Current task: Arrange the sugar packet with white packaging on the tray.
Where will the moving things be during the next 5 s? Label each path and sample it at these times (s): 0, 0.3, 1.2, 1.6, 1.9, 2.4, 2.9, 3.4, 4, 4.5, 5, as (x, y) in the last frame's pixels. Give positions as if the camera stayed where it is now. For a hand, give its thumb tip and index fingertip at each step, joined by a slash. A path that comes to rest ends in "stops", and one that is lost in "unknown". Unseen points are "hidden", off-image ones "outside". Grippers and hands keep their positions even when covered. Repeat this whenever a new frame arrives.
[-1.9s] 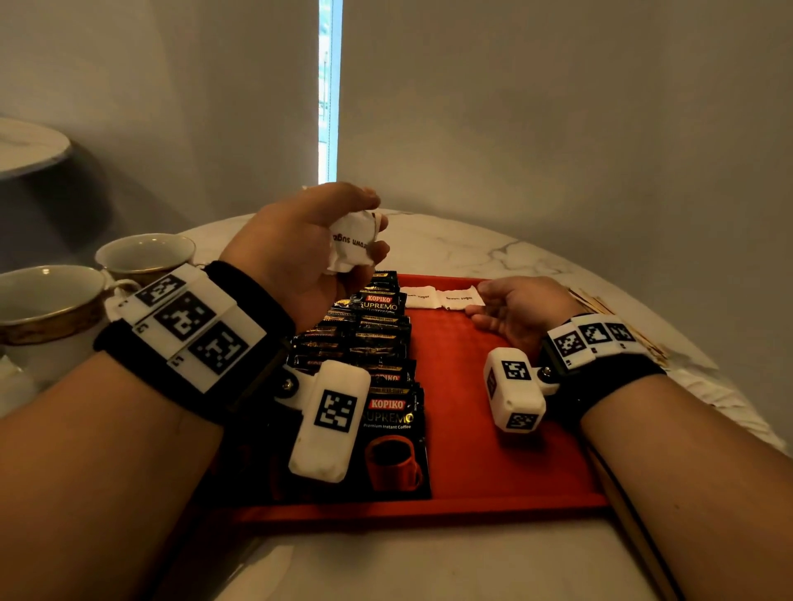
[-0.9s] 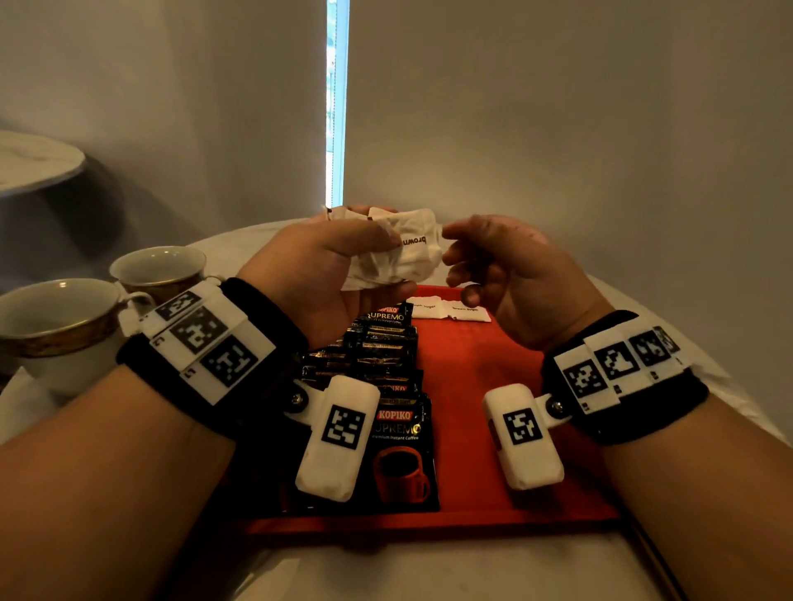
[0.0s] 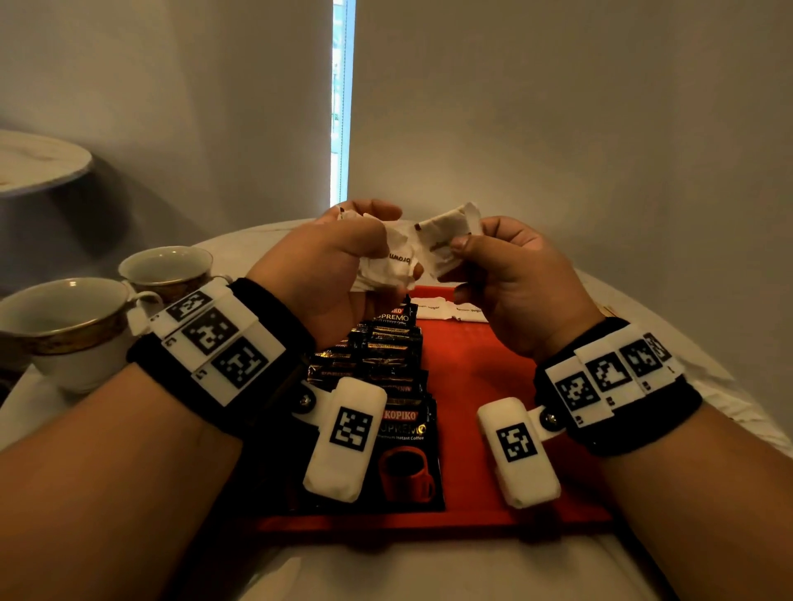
bunch of white sugar packets: (383, 257) (382, 270) (369, 261) (373, 264) (376, 265) (363, 233) (366, 239) (367, 242) (371, 244) (376, 267) (376, 266)
white brown-sugar packet: (447, 239) (439, 250) (415, 247) (420, 239) (425, 240) (451, 297) (436, 307) stops
left hand: (388, 254)/(399, 217) (420, 250)/(402, 238) (405, 217)/(394, 222) (397, 216)/(389, 221) (399, 216)/(390, 224) (371, 183)/(364, 191) (377, 192)/(371, 198) (376, 197)/(372, 203) (367, 227)/(390, 208) (404, 232)/(407, 225) (403, 228)/(399, 221)
right hand: (455, 245)/(456, 240) (446, 251)/(443, 215) (449, 239)/(439, 234) (441, 249)/(441, 251) (447, 240)/(443, 246) (472, 302)/(461, 287) (460, 318)/(452, 300) (452, 312)/(444, 310) (456, 300)/(451, 304) (454, 228)/(445, 245) (443, 247)/(440, 244)

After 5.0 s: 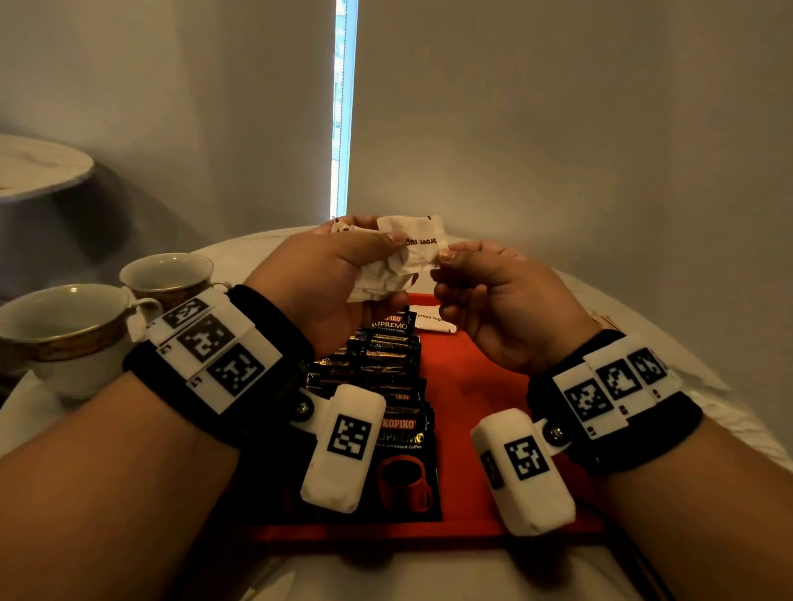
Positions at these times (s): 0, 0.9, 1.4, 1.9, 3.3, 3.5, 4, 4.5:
white brown-sugar packet: (414, 242) (432, 268) (428, 283) (421, 272) (476, 320) stops
left hand: (402, 238)/(399, 230) (407, 255)/(402, 249) (418, 251)/(405, 257) (401, 238)/(389, 247) (399, 236)/(398, 245) stops
right hand: (442, 257)/(439, 254) (445, 247)/(429, 249) (430, 260)/(426, 266) (452, 244)/(445, 250) (502, 326)/(485, 316) (501, 326)/(488, 317) stops

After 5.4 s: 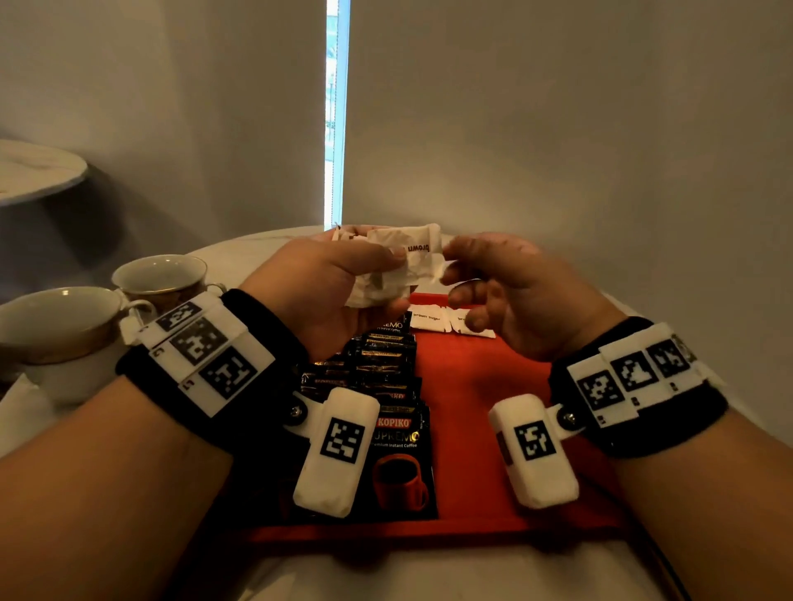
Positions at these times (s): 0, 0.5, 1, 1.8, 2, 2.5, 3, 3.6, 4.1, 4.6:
white brown-sugar packet: (410, 253) (446, 244) (428, 267) (409, 271) (411, 264) (415, 262) (453, 284) (432, 317) stops
left hand: (400, 257)/(400, 244) (391, 259)/(397, 240) (416, 259)/(405, 252) (394, 234)/(394, 246) (387, 229)/(383, 241) (388, 229)/(385, 241) (380, 216)/(387, 230) (381, 219)/(390, 231) (381, 220)/(390, 233) (375, 243)/(393, 236)
right hand: (454, 243)/(443, 254) (449, 250)/(447, 244) (427, 261)/(419, 247) (431, 253)/(424, 262) (446, 244)/(437, 257) (426, 264)/(422, 264) (466, 292)/(459, 291) (455, 326)/(440, 318) (455, 326)/(446, 315) (455, 319)/(447, 313)

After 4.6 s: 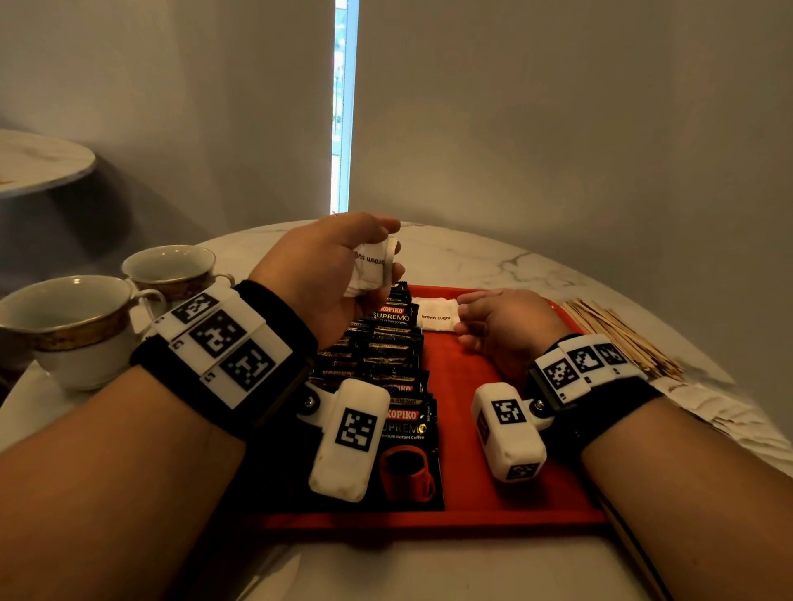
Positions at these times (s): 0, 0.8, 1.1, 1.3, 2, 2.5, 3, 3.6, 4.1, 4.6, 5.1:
bunch of white sugar packets: (372, 265) (377, 276) (375, 277) (373, 274) (377, 263) (383, 287) (377, 284) (370, 278) (371, 277) (374, 269) (374, 269)
white brown-sugar packet: hidden (417, 244) (424, 240) (422, 239) (433, 239) (445, 273) (428, 260) (421, 259) (423, 260) (511, 239) (485, 309)
left hand: (384, 235)/(402, 228) (406, 249)/(403, 231) (413, 244)/(403, 236) (412, 228)/(395, 233) (388, 244)/(399, 218) (431, 254)/(429, 250) (421, 238)/(412, 239) (405, 221)/(403, 239) (406, 224)/(401, 241) (401, 216)/(411, 231) (394, 215)/(410, 233)
right hand: (462, 313)/(454, 307) (462, 226)/(440, 248) (431, 264)/(435, 262) (431, 262)/(434, 264) (452, 249)/(450, 245) (443, 245)/(440, 226) (439, 246)/(435, 248) (448, 240)/(446, 248) (452, 234)/(437, 247) (521, 238)/(508, 234) (501, 311)/(491, 309)

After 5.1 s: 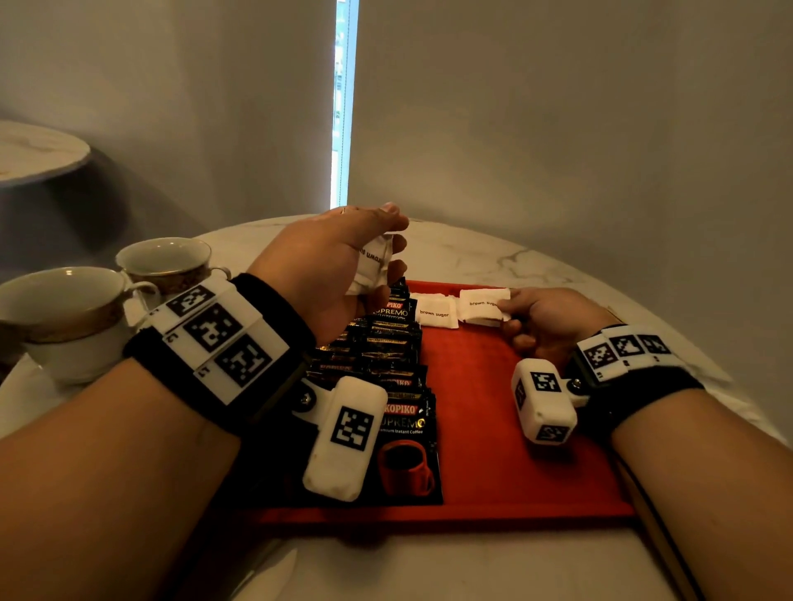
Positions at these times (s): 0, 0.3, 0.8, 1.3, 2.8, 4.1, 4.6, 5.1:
white brown-sugar packet: hidden hidden hidden hidden (460, 236) (431, 261) (423, 262) (429, 249)
left hand: (393, 207)/(409, 226) (398, 207)/(409, 226) (399, 211)/(410, 229) (386, 231)/(407, 226) (417, 213)/(413, 233) (420, 238)/(412, 238) (410, 227)/(399, 239) (417, 232)/(409, 236)
right hand: (500, 307)/(489, 305) (497, 311)/(482, 308) (496, 314)/(483, 309) (499, 305)/(489, 307) (471, 234)/(472, 231) (432, 239)/(433, 241) (453, 235)/(451, 245) (439, 256)/(437, 252)

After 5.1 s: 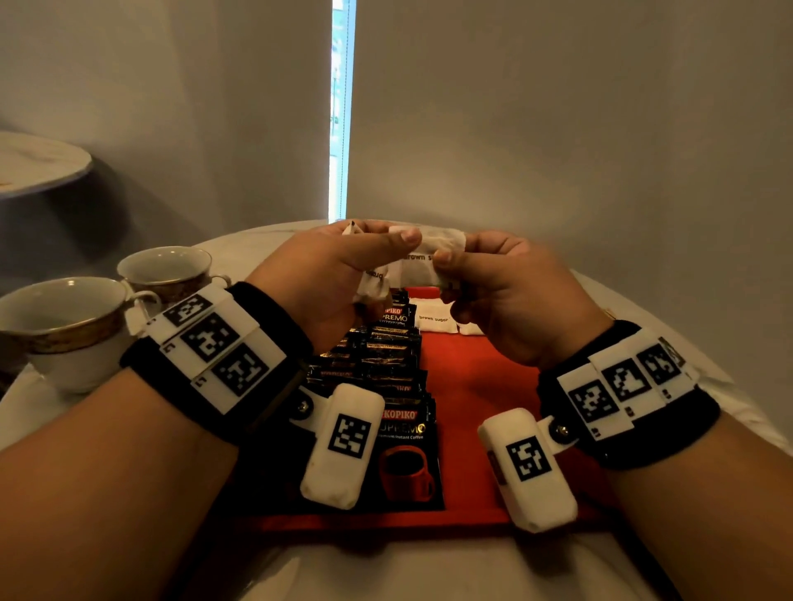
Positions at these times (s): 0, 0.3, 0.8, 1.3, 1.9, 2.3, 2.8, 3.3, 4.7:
bunch of white sugar packets: (373, 283) (375, 275) (370, 271) (373, 273) (372, 273) (374, 274) (384, 265) (383, 281) (372, 278)
white brown-sugar packet: (426, 257) (432, 251) (459, 271) (441, 318) stops
white brown-sugar packet: hidden hidden hidden hidden hidden hidden hidden (413, 248) (423, 271)
left hand: (414, 239)/(407, 243) (403, 238)/(397, 244) (398, 229)/(392, 235) (399, 231)/(394, 239) (392, 240)/(400, 238) (373, 258)/(392, 235) (386, 273)/(394, 236) (423, 248)/(402, 241) (408, 238)/(399, 244)
right hand: (437, 262)/(435, 258) (453, 247)/(441, 250) (478, 268)/(477, 264) (464, 321)/(458, 311) (461, 326)/(456, 314) (466, 321)/(458, 317) (467, 293)/(462, 292) (425, 268)/(422, 267) (434, 253)/(435, 257)

